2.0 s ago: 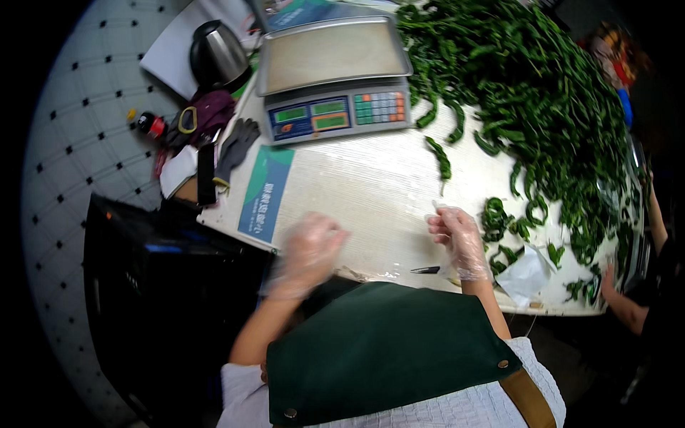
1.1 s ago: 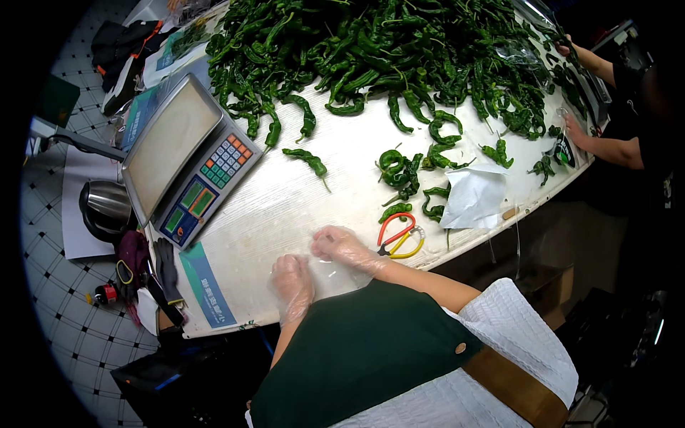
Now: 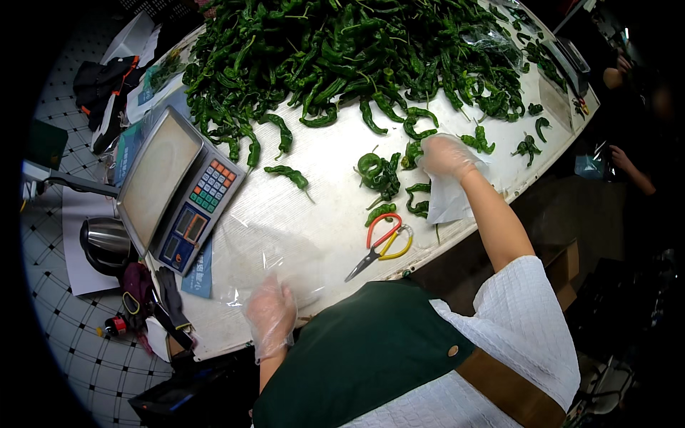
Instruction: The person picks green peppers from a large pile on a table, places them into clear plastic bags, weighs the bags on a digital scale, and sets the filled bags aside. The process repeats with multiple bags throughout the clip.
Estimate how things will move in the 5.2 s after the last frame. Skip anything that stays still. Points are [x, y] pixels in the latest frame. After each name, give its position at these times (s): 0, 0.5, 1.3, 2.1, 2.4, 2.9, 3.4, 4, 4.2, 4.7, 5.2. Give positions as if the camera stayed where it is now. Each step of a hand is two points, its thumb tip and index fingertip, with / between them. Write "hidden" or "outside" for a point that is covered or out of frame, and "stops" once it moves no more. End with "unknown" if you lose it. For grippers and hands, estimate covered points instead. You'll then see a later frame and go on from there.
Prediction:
clear plastic bag with teal and green header: [252, 265] [248, 267] [255, 269] [255, 266] [251, 265] [253, 262] [251, 261] [260, 259] [268, 256] stops
small wrinkled green pepper: [412, 155] [408, 161] [573, 240] hidden hidden hidden hidden hidden hidden hidden hidden
ring-shaped green pepper: [370, 166] [370, 166] [370, 166] [370, 166] [370, 166] [337, 150] [305, 147] stops
bunch of small twisted green peppers: [385, 182] [385, 182] [385, 182] [385, 182] [385, 182] [364, 159] [348, 158] [362, 202] [321, 255] [269, 250] [269, 250]
bent green pepper: hidden hidden hidden hidden hidden hidden [329, 165] [329, 165] [329, 165] [329, 165] [342, 215]
left hand: [281, 290]/[276, 281] [273, 285]/[270, 290] [265, 271]/[264, 273] [276, 276]/[274, 275] [273, 276]/[272, 275] [269, 272]/[267, 270] [271, 271]/[269, 266] [274, 273]/[269, 245] [283, 275]/[281, 244] [280, 283]/[276, 245] [289, 263]/[279, 240]
right hand: [424, 156]/[433, 151] [414, 167]/[400, 148] [557, 240]/[567, 229] [436, 204]/[430, 178] [432, 198]/[427, 171] [362, 170]/[370, 143] [345, 162]/[355, 139] [337, 204]/[327, 194] [297, 256]/[286, 238] [300, 247]/[291, 241] [373, 230]/[360, 219]

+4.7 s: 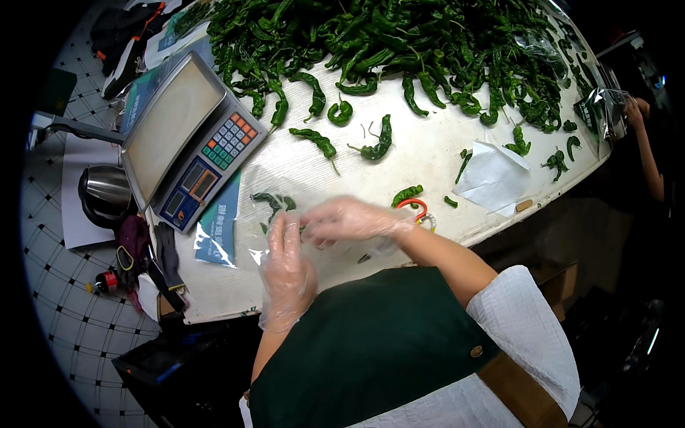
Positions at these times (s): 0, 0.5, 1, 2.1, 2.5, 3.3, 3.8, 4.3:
clear plastic bag with teal and green header: [276, 217] [279, 221] [287, 217] [292, 218] [291, 219] [285, 217] [290, 216] [291, 218]
bent green pepper: [380, 144] [390, 199] hidden hidden hidden hidden hidden hidden
green pepper stem scraps: [451, 202] [451, 202] [451, 202] [451, 202] [446, 203] [409, 152] [415, 151] [440, 208]
left hand: [293, 255]/[297, 214] [305, 235]/[300, 208] [298, 244]/[298, 212] [296, 250]/[299, 210] [295, 250]/[298, 211] [293, 251]/[295, 213] [292, 249]/[295, 210] [290, 243]/[295, 208]
right hand: [320, 220]/[311, 211] [403, 216]/[392, 201] [406, 195]/[394, 179] [460, 150]/[464, 146] [445, 205]/[448, 200] [408, 159]/[407, 152] [415, 157]/[418, 156] [431, 211]/[435, 213]

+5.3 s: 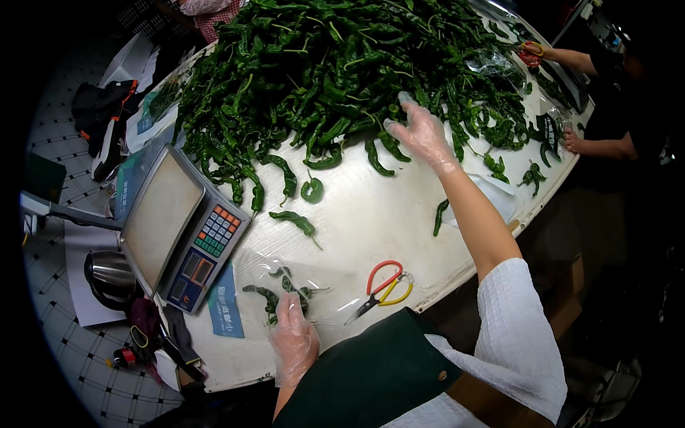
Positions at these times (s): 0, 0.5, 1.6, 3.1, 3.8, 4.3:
clear plastic bag with teal and green header: [280, 297] [274, 297] [275, 297] [278, 297] [271, 304] [265, 307]
handful of long green peppers: [394, 120] [367, 163] [337, 234] [337, 234] [315, 245] [350, 237]
left hand: [299, 325]/[295, 296] [303, 319]/[296, 294] [298, 322]/[292, 295] [294, 332]/[299, 305] [293, 342]/[290, 314] [307, 339]/[298, 310]
right hand: [391, 126]/[408, 104] [372, 178]/[375, 138] [355, 145]/[368, 143] [399, 230]/[393, 217] [331, 240]/[319, 231] [360, 264]/[342, 233]

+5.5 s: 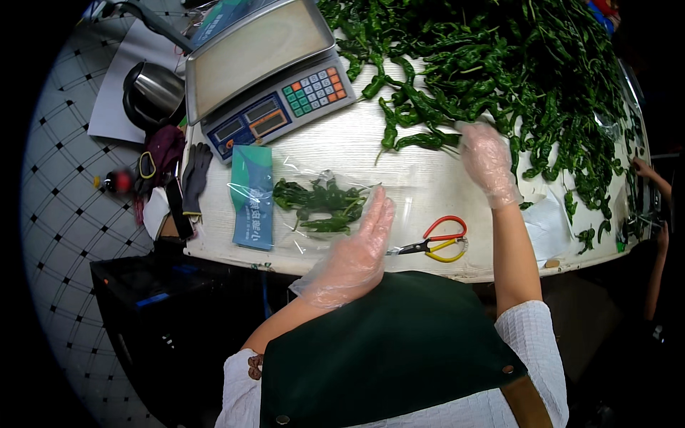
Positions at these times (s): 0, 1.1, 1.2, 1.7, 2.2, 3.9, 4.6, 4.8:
clear plastic bag with teal and green header: [318, 203] [315, 208] [314, 205] [335, 207] [323, 205] [326, 202] [330, 204] [323, 205]
long slender green pepper: [452, 139] [318, 210] hidden hidden hidden hidden hidden hidden
left hand: [369, 248]/[388, 203] [355, 248]/[371, 205] [344, 243]/[361, 193] [346, 225]/[367, 176] [349, 229]/[372, 185] [351, 238]/[373, 192] stops
right hand: [461, 149]/[457, 140] [327, 194]/[326, 190] [339, 201]/[332, 190] [531, 277]/[528, 275] [540, 227]/[543, 219] [478, 193]/[495, 169] [472, 199]/[479, 169] [476, 216]/[485, 183]

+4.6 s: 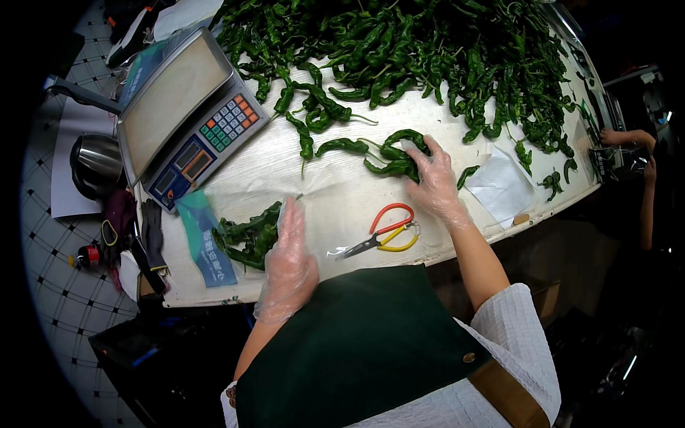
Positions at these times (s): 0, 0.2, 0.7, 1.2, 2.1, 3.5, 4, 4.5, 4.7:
clear plastic bag with teal and green header: [262, 230] [257, 233] [249, 235] [251, 227] [245, 230] [245, 230] [242, 228] [231, 232] [241, 233]
handful of large curved green peppers: [399, 155] [407, 169] [253, 229] [242, 217] [242, 217] [242, 217] hidden hidden hidden
handful of crooked green peppers: [316, 116] [316, 116] [316, 116] [316, 116] [297, 123] [251, 215] hidden hidden hidden
thin green pepper: hidden hidden hidden hidden [283, 95] [283, 95] [322, 112] [245, 230] hidden
left hand: [294, 256]/[298, 205] [298, 255]/[299, 204] [302, 258]/[298, 208] [291, 253]/[291, 205] [296, 255]/[295, 211] [315, 255]/[322, 225] [306, 249]/[300, 211] [308, 243]/[299, 203] [333, 262]/[335, 229]
right hand: [411, 180]/[410, 149] [416, 197]/[414, 162] [278, 247]/[253, 218] [335, 150]/[328, 136] [307, 141]/[300, 108] [331, 138]/[331, 133] [342, 131]/[338, 123] [288, 249]/[263, 236] [317, 210]/[294, 193]

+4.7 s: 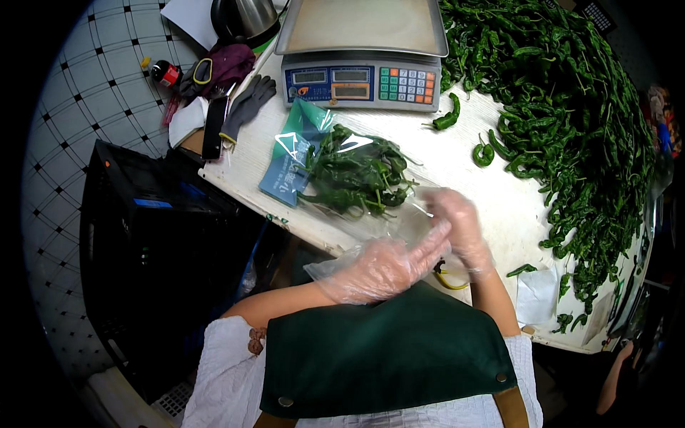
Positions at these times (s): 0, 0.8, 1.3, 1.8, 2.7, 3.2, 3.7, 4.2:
clear plastic bag with teal and green header: [353, 174] [438, 201] [447, 0] [372, 39] [381, 18] [380, 32] [436, 142] [396, 190]
hooked green pepper: [449, 114] [449, 114] [449, 114] [449, 114] [392, 69] hidden hidden hidden
left hand: [410, 259]/[437, 236] [302, 223]/[284, 237] [322, 53]/[326, 48] [358, 158]/[369, 148] [362, 51]/[361, 36] [339, 75]/[347, 38] [310, 6]/[329, 10] [284, 149]/[296, 157]
right hand: [427, 209]/[423, 182] [506, 95]/[482, 86] [528, 30]/[511, 16] [431, 131]/[441, 130] [382, 114]/[381, 88] [402, 158]/[399, 149] [475, 187]/[453, 167] [477, 200]/[468, 210]

